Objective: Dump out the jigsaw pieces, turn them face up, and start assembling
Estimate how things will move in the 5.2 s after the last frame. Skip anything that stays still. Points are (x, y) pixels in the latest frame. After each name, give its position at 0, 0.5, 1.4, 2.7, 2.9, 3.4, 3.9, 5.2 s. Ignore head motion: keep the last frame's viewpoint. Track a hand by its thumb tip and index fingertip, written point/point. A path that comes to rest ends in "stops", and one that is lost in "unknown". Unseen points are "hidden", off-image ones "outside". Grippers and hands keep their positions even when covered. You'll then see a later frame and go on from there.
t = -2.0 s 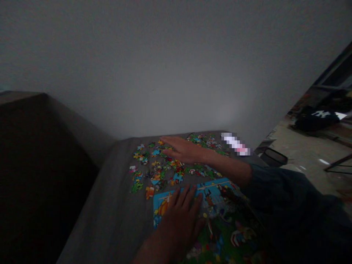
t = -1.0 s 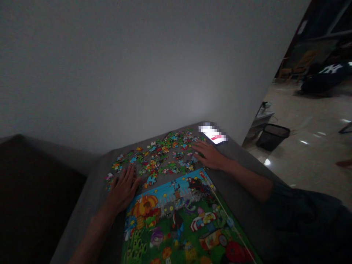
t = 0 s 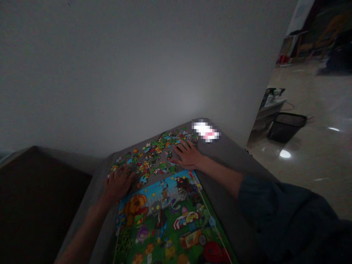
left hand: (133, 172)/(129, 167) (170, 175)/(167, 163) (162, 161)/(159, 153) (165, 155)/(165, 146) (167, 152)/(166, 144) (151, 191)/(156, 175) (161, 208)/(166, 189) (107, 182)/(115, 184)
right hand: (169, 161)/(171, 148) (174, 167)/(176, 153) (178, 150)/(180, 141) (180, 152)/(179, 145) (176, 148)/(177, 141) (174, 152)/(176, 142) (176, 184)/(171, 168) (175, 180)/(171, 185)

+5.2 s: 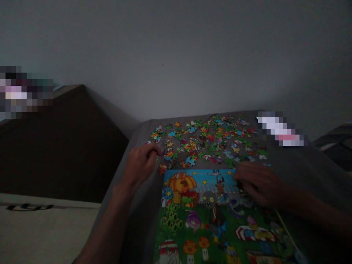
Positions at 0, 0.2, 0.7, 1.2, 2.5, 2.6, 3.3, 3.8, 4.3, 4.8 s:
pink and white jigsaw piece: (150, 142) (150, 142) (150, 142) (150, 144) outside outside outside outside hidden hidden
left hand: (153, 154)/(160, 159) (158, 161)/(159, 161) (165, 170)/(168, 164) (146, 145)/(147, 140) outside outside outside outside (156, 147)/(157, 144) (159, 155)/(160, 152)
right hand: (242, 181)/(235, 186) (235, 209)/(215, 194) (239, 221)/(217, 202) (240, 218)/(219, 199) (239, 193)/(226, 189) (239, 193)/(226, 189) (240, 195)/(227, 190) (239, 195)/(225, 193) (240, 199)/(224, 190) (237, 197)/(221, 187)

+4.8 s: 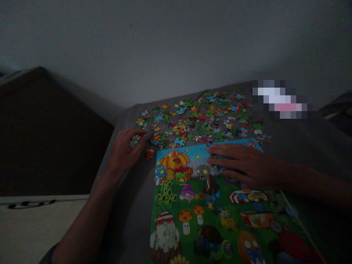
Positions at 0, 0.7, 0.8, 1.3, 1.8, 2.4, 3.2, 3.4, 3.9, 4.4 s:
left hand: (144, 137)/(145, 135) (166, 153)/(165, 150) (163, 152)/(161, 149) (176, 166)/(180, 162) (164, 183)/(170, 188) (156, 151)/(159, 153) (188, 137)/(187, 123) (185, 127)/(183, 115) (231, 131)/(227, 116) (183, 125)/(183, 112)
right hand: (224, 172)/(208, 163) (225, 180)/(208, 161) (228, 185)/(210, 164) (243, 179)/(222, 160) (239, 185)/(217, 165) (212, 164)/(200, 152) (221, 172)/(206, 161) stops

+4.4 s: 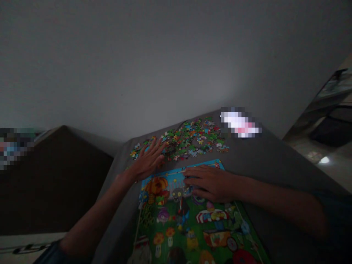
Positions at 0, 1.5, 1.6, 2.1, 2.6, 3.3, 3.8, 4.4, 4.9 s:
left hand: (164, 155)/(166, 143) (127, 161)/(130, 154) (127, 161)/(131, 155) (136, 158)/(137, 153) (137, 159)/(138, 154) (134, 158)/(136, 155) (136, 161)/(137, 154) (133, 171)/(137, 167) (140, 182)/(141, 177)
right hand: (193, 193)/(185, 185) (205, 179)/(190, 175) (209, 178)/(196, 174) (205, 188)/(193, 177) (202, 180)/(191, 175) (204, 183)/(194, 175) (190, 165)/(189, 164) (202, 178)/(193, 169) (205, 176)/(195, 171)

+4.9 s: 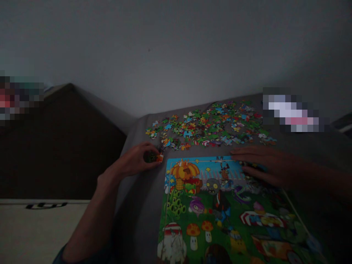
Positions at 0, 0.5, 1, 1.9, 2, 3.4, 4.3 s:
blue and yellow jigsaw piece: hidden hidden (146, 147) (174, 180) (174, 180) (171, 184) (170, 182)
left hand: (160, 163)/(159, 157) (159, 160)/(161, 153) (145, 147)/(145, 143) (175, 186)/(186, 180) (173, 183)/(187, 180) (175, 192)/(175, 182) (174, 191)/(176, 182)
right hand: (245, 168)/(229, 160) (237, 160)/(225, 154) unknown

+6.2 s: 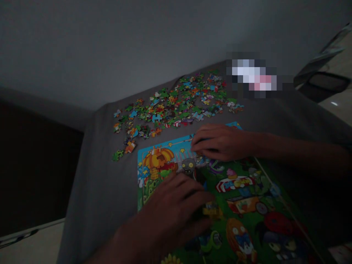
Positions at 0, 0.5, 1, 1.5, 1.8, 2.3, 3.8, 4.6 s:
left hand: (211, 221)/(214, 201) (220, 227)/(221, 204) (219, 220)/(218, 207) (216, 217)/(217, 211) (211, 211)/(215, 212) (210, 211)/(213, 215) (214, 216)/(212, 211) (110, 145)/(109, 139)
right hand: (200, 152)/(193, 153) (200, 152)/(194, 153) (200, 152)/(194, 154) (200, 152)/(193, 154) (200, 152)/(194, 153) (200, 152)/(194, 154) (201, 153)/(194, 155) (207, 138)/(196, 140)

